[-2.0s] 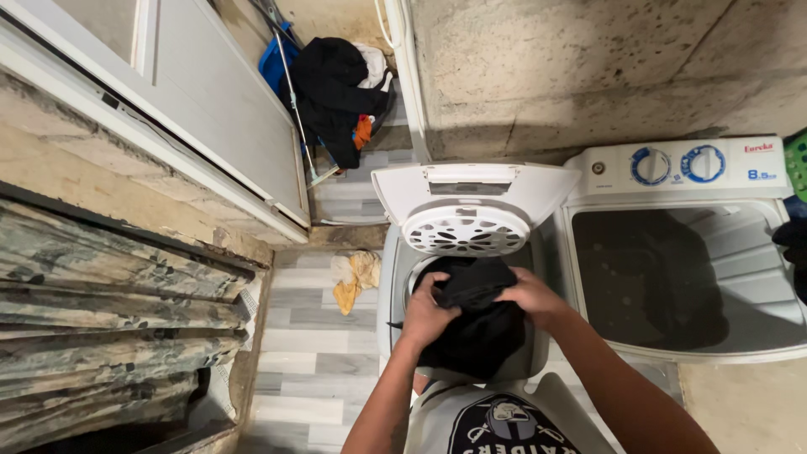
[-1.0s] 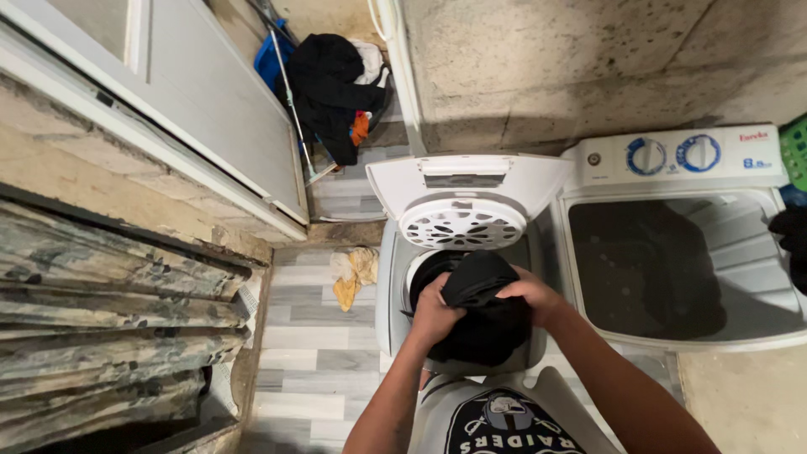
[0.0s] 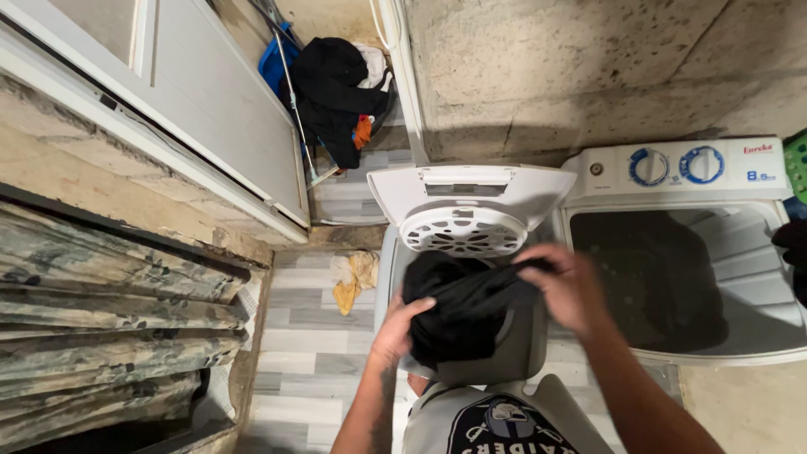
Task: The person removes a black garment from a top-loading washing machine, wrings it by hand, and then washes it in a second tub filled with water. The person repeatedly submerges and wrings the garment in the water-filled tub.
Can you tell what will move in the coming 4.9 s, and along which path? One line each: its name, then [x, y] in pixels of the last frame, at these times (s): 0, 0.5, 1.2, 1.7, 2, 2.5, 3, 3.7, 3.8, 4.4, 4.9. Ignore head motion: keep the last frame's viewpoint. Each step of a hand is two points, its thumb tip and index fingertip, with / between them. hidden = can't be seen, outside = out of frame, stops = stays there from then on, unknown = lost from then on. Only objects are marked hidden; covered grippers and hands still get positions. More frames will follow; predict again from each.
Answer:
large black garment: [460, 306] [447, 302] [448, 301] [465, 273] [471, 273] [454, 306] [464, 298] [473, 307] [477, 311] [475, 297] [473, 296]
left hand: [431, 303]/[428, 276] [453, 299]/[438, 262] [454, 296]/[453, 266] [446, 308]/[415, 281] [432, 291]/[430, 279] [462, 320]/[465, 274] [432, 276]/[438, 257] [439, 296]/[450, 274] [446, 300]/[454, 275] [443, 294]/[451, 270] [440, 294]/[429, 272]
right hand: [526, 273]/[521, 261] [461, 329]/[462, 262] [466, 310]/[472, 242] [492, 246]/[498, 215] [503, 244]/[509, 209] [458, 292]/[449, 252] [481, 303]/[472, 254] [489, 292]/[470, 273] [489, 302]/[472, 275] [475, 296]/[465, 265] [478, 277]/[474, 256]

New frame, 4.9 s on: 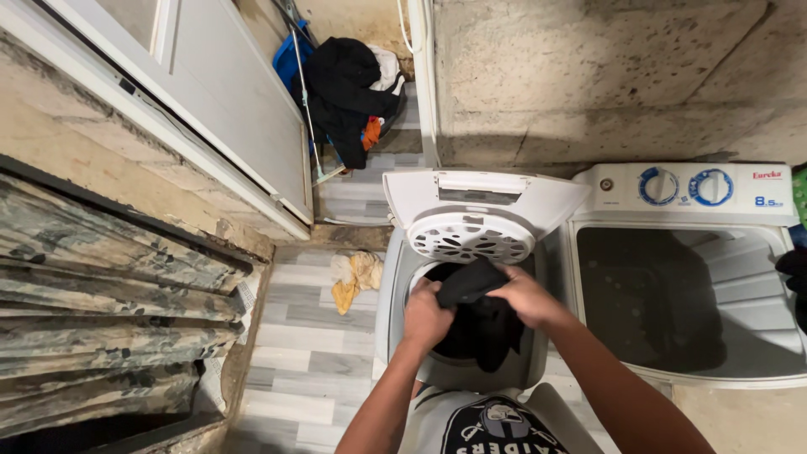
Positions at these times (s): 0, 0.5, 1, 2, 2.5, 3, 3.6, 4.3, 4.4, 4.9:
left hand: [451, 305]/[441, 282] [465, 316]/[462, 290] [463, 309]/[461, 289] [462, 309]/[449, 294] [469, 321]/[474, 297] [453, 299]/[447, 282] [478, 320]/[475, 276] [456, 306]/[450, 273] [444, 296]/[440, 268] [454, 307]/[467, 263]
right hand: [489, 290]/[485, 268] [478, 293]/[476, 274] [487, 306]/[485, 283] [492, 314]/[495, 299] [496, 309]/[494, 289] [496, 305]/[476, 272] [493, 323]/[467, 268] [499, 284]/[488, 251] [499, 287]/[483, 257] [490, 291]/[489, 272]

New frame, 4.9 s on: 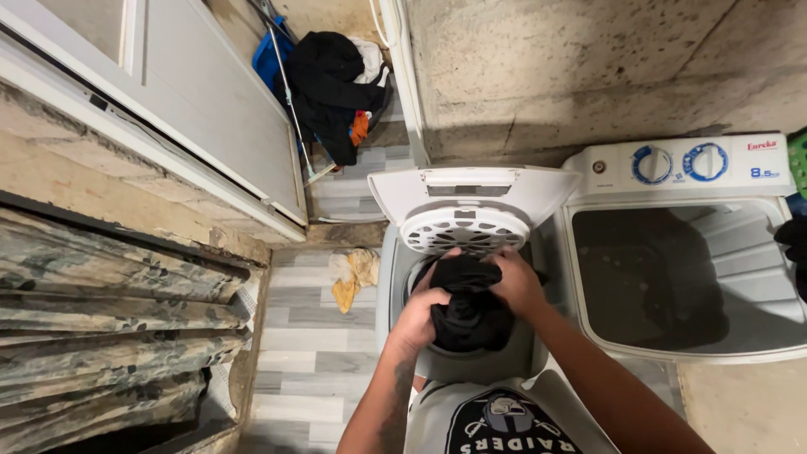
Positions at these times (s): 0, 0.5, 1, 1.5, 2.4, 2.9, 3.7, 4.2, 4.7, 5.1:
left hand: [445, 300]/[457, 254] [434, 293]/[437, 261] [468, 318]/[447, 267] [454, 304]/[447, 265] [459, 301]/[453, 269] [444, 302]/[421, 260] [444, 298]/[421, 257] [467, 305]/[468, 262] [436, 285]/[425, 250] [475, 320]/[463, 262]
right hand: [484, 280]/[482, 261] [491, 310]/[472, 287] [485, 293]/[483, 276] [486, 291]/[489, 275] [487, 298]/[489, 279] [484, 305]/[466, 287] [490, 307]/[468, 286] [492, 278]/[492, 265] [483, 316]/[476, 298] [491, 288]/[487, 275]

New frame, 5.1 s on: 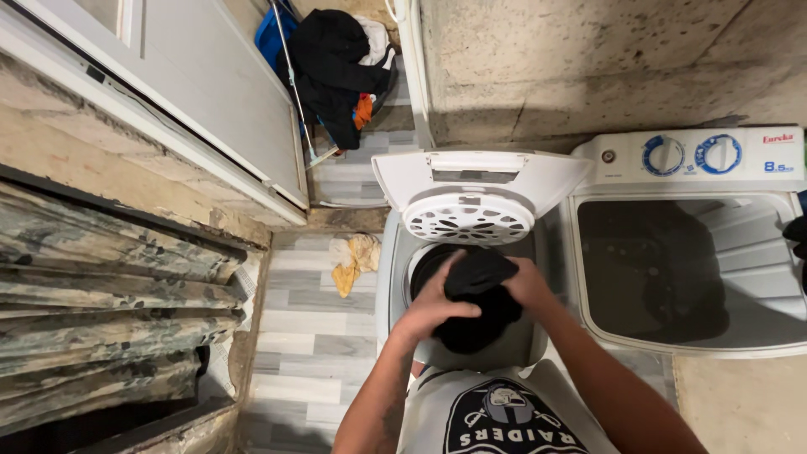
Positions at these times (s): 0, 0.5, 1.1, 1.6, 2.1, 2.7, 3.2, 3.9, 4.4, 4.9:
large black garment: [478, 296] [487, 302] [467, 294] [463, 287] [455, 286] [460, 304] [469, 287] [468, 283] [481, 286] [458, 281]
left hand: [476, 310]/[467, 251] [463, 310]/[464, 246] [460, 308]/[449, 254] [448, 286]/[426, 240] [404, 266]/[387, 245] [448, 324]/[466, 302] [427, 306]/[416, 278] [430, 270]/[424, 267] [424, 284]/[401, 263] [476, 315]/[429, 240]
right hand: [493, 278]/[490, 265] [507, 292]/[488, 268] [490, 296]/[488, 269] [520, 299]/[510, 250] [521, 279]/[528, 264] [480, 309]/[460, 277] [514, 275]/[522, 249] [523, 266]/[522, 248] [556, 260]/[557, 241] [472, 284]/[489, 269]

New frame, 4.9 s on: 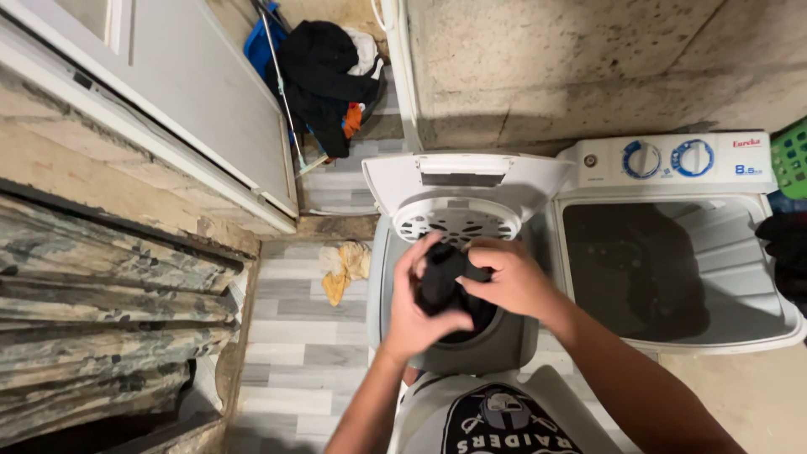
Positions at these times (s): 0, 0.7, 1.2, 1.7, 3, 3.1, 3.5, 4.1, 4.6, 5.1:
large black garment: [449, 282] [584, 234] [501, 298] [462, 294] [458, 272] [451, 278] [465, 293] [441, 303] [371, 298] [223, 63]
left hand: [467, 315]/[420, 243] [454, 288]/[446, 259] [507, 307]/[524, 268] [445, 313]/[439, 266] [457, 292]/[447, 271] [452, 293]/[445, 274] [448, 313]/[453, 291] [430, 323]/[415, 275] [358, 307]/[329, 276] [296, 305]/[283, 290]
right hand: [463, 285]/[478, 270] [670, 233]/[706, 232] [473, 343]/[479, 283] [466, 290]/[476, 260] [485, 294]/[482, 279] [494, 279]/[490, 268] [480, 268]/[470, 254] [465, 321]/[453, 280] [397, 297]/[397, 285] [281, 133]/[304, 116]

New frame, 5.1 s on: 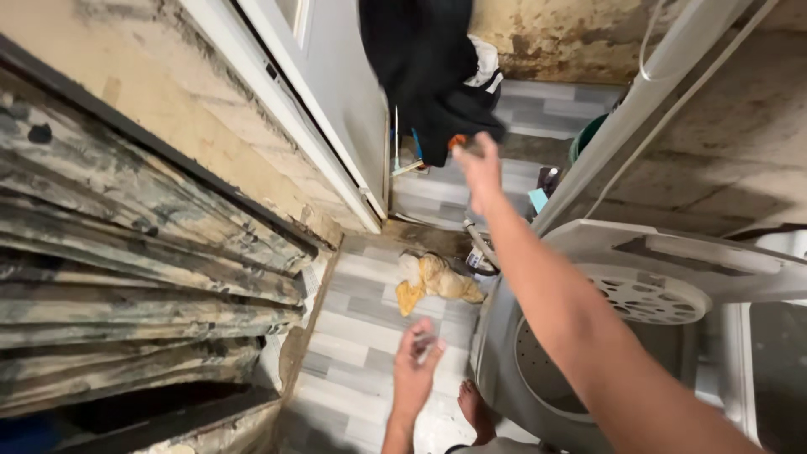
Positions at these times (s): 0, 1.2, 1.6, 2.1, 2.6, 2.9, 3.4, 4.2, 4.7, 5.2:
large black garment: [422, 69] [561, 79] [561, 79] [561, 79] hidden hidden hidden hidden hidden hidden
left hand: [439, 346]/[423, 323] [668, 341]/[683, 288] [689, 355]/[701, 301] [733, 450]/[741, 432] outside outside outside outside outside outside
right hand: [455, 153]/[478, 137] [655, 402]/[652, 395] [737, 420]/[735, 410] outside outside outside outside outside outside outside

